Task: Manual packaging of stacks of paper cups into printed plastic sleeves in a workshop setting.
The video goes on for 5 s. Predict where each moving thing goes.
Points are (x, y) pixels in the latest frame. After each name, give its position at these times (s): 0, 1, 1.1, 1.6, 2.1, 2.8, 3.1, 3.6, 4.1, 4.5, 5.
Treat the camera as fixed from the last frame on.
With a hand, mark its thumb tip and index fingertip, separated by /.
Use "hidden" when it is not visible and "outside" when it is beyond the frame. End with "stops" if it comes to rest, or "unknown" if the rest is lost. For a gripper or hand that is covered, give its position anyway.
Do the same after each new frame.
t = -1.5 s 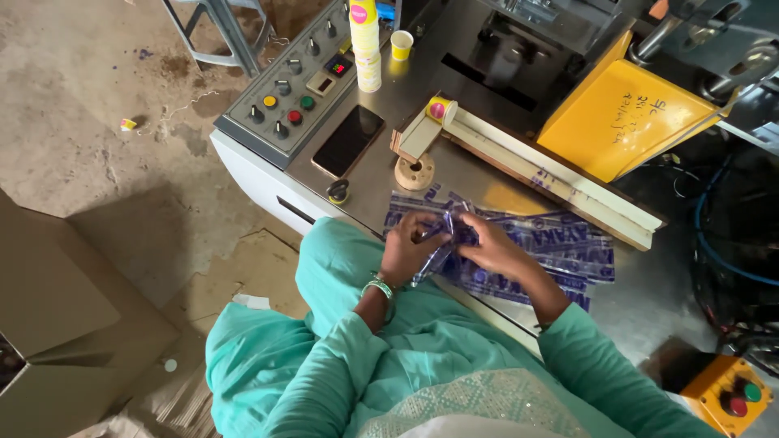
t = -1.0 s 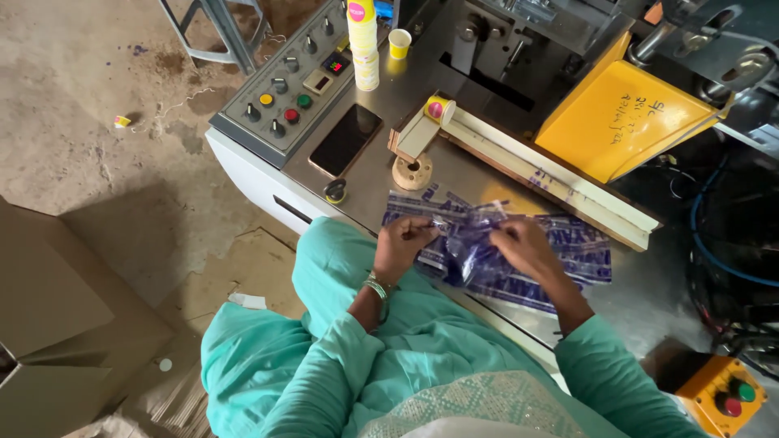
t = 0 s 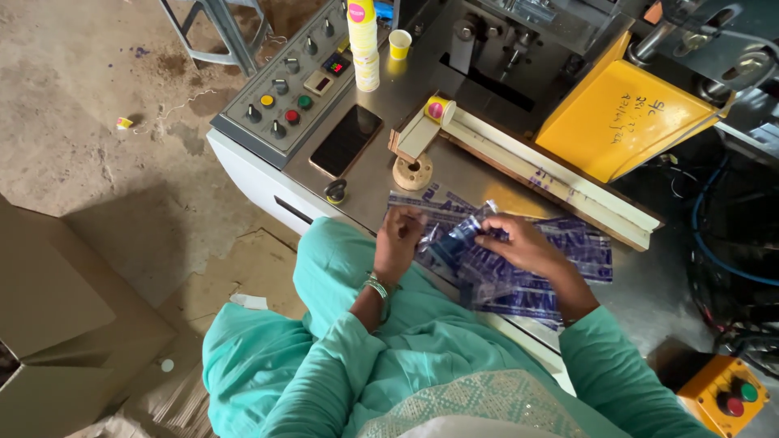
left hand: (425, 221)/(418, 215) (442, 238)/(431, 238) (443, 239)/(431, 238) (429, 225)/(419, 230) (428, 229)/(424, 221) (443, 239)/(430, 239) (431, 227)/(425, 230) (408, 222)/(402, 222) (430, 231)/(433, 224) (441, 237)/(428, 236) (440, 238)/(424, 236)
right hand: (477, 243)/(479, 232) (464, 240)/(469, 220) (462, 240)/(468, 220) (473, 228)/(479, 224) (485, 230)/(489, 224) (464, 236)/(470, 225) (489, 225)/(499, 220) (488, 238)/(494, 228) (488, 236)/(494, 227) (472, 232)/(476, 225) (448, 240)/(463, 226)

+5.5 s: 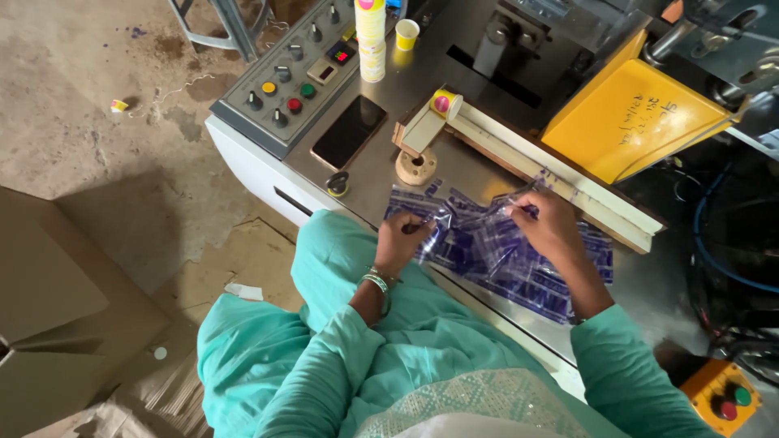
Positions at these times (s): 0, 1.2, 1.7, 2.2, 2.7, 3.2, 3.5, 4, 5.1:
clear plastic sleeve with purple print: (484, 236) (458, 245) (453, 253) (450, 256) (454, 248) (446, 257) (454, 245) (453, 252) (468, 250)
left hand: (433, 224)/(423, 227) (438, 229)/(430, 207) (448, 240)/(434, 235) (450, 244)/(435, 237) (438, 231)/(423, 231) (441, 240)/(428, 234) (430, 224)/(423, 222) (434, 229)/(419, 228) (417, 213)/(414, 214)
right hand: (507, 211)/(516, 205) (470, 226)/(482, 227) (456, 228)/(473, 231) (452, 233)/(464, 230) (472, 228)/(481, 229) (450, 232)/(462, 230) (473, 222)/(483, 223) (456, 228)/(472, 234) (481, 221)/(490, 223)

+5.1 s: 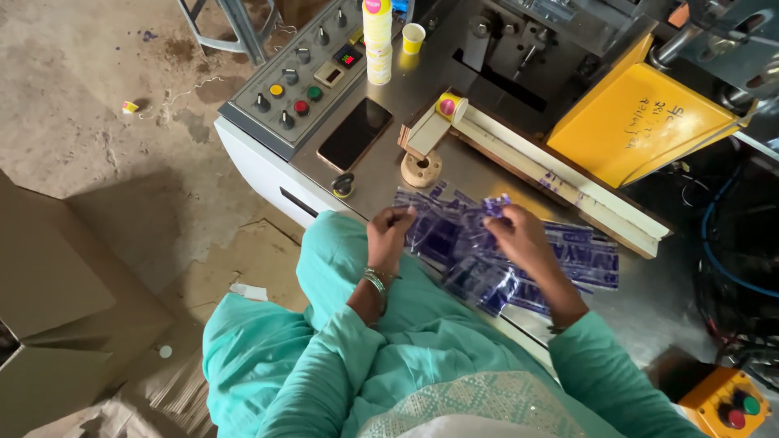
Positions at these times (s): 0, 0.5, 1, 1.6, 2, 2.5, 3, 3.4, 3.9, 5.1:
clear plastic sleeve with purple print: (469, 252) (468, 257) (465, 255) (501, 244) (516, 261) (571, 246) (484, 246) (457, 241) (513, 257) (521, 253)
left hand: (418, 214)/(415, 216) (419, 210)/(412, 201) (414, 205)/(378, 190) (455, 253)/(455, 227) (458, 245)/(459, 212) (420, 232)/(387, 211) (460, 255)/(468, 239) (407, 219)/(401, 215) (385, 205)/(383, 202) (440, 217)/(430, 211)
right hand: (482, 223)/(491, 225) (460, 222)/(472, 224) (481, 258)/(486, 223) (543, 250)/(539, 238) (553, 233)/(536, 250) (613, 196)/(589, 206) (501, 205)/(484, 217) (488, 264)/(504, 230) (576, 250)/(573, 237) (569, 239)/(569, 233)

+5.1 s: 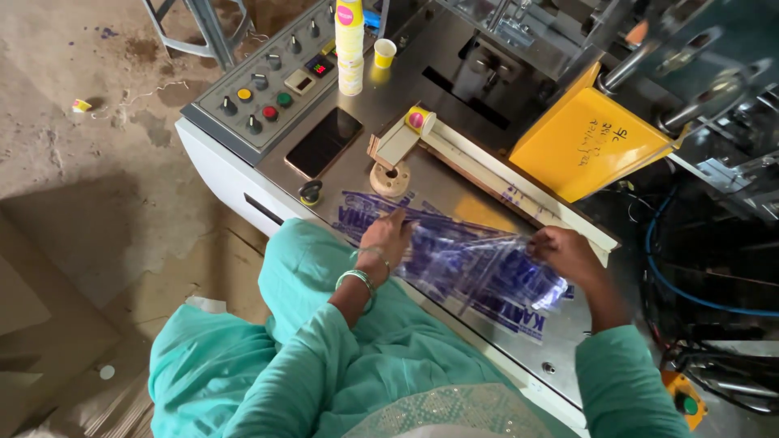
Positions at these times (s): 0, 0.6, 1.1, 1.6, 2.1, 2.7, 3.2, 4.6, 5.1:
clear plastic sleeve with purple print: (487, 262) (511, 242) (508, 197) (457, 258) (458, 280) (463, 269) (445, 247) hidden hidden
left hand: (412, 225)/(403, 219) (529, 267)/(502, 194) (457, 239)/(470, 232) (457, 276)/(435, 226) (449, 271)/(439, 270) (458, 270)/(440, 276) (454, 269)/(421, 268) unknown
right hand: (531, 250)/(532, 244) (534, 207)/(528, 190) (540, 214)/(558, 194) (470, 255)/(460, 231) (460, 246)/(464, 237) (468, 245)/(471, 236) (455, 255)/(465, 239) outside outside

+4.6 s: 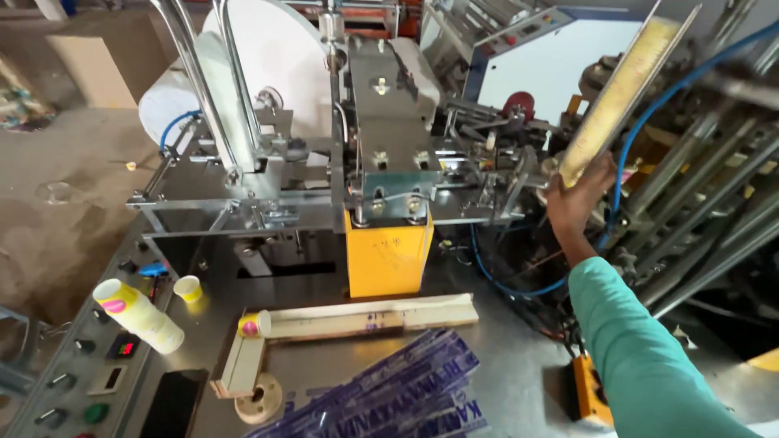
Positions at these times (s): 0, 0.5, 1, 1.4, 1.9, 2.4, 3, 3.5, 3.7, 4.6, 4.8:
long stack of yellow paper cups: (615, 103) (681, 20) (595, 93) (455, 269) (335, 326) (334, 323) (329, 326) (321, 326) (317, 326) (276, 363) outside
yellow paper cup with pink logo: (254, 325) (254, 325) (254, 325) (254, 325) (254, 325) (254, 325) (254, 325) (254, 325) (254, 325) (227, 379) (218, 396)
right hand: (556, 174)/(603, 151) (621, 102)/(676, 91) (576, 131)/(624, 82) (390, 304)/(427, 282) (338, 356)/(335, 350) (403, 323)/(399, 318) (396, 327)/(395, 311) (375, 333)/(376, 314) (390, 318)/(385, 303) (251, 327)/(243, 338) (222, 422)/outside

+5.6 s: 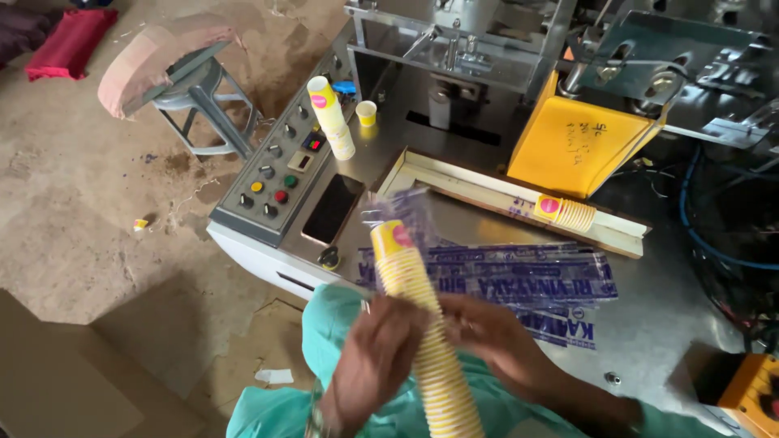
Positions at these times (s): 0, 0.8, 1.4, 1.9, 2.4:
clear plastic sleeve with purple print: (404, 219) (422, 252) (454, 262) (500, 300) (509, 308)
long stack of yellow paper cups: (426, 341) (454, 335) (449, 256) (500, 309) (523, 324)
yellow paper cup with pink logo: (392, 238) (411, 239) (390, 211) hidden hidden
left hand: (418, 332)/(421, 319) (446, 262)/(444, 259) (566, 362)/(573, 353) (474, 318)/(482, 258) (460, 280)/(477, 272)
right hand: (456, 320)/(427, 303) (496, 414)/(467, 313) (493, 293)/(502, 239) (519, 312)/(537, 325) (528, 227)/(512, 231)

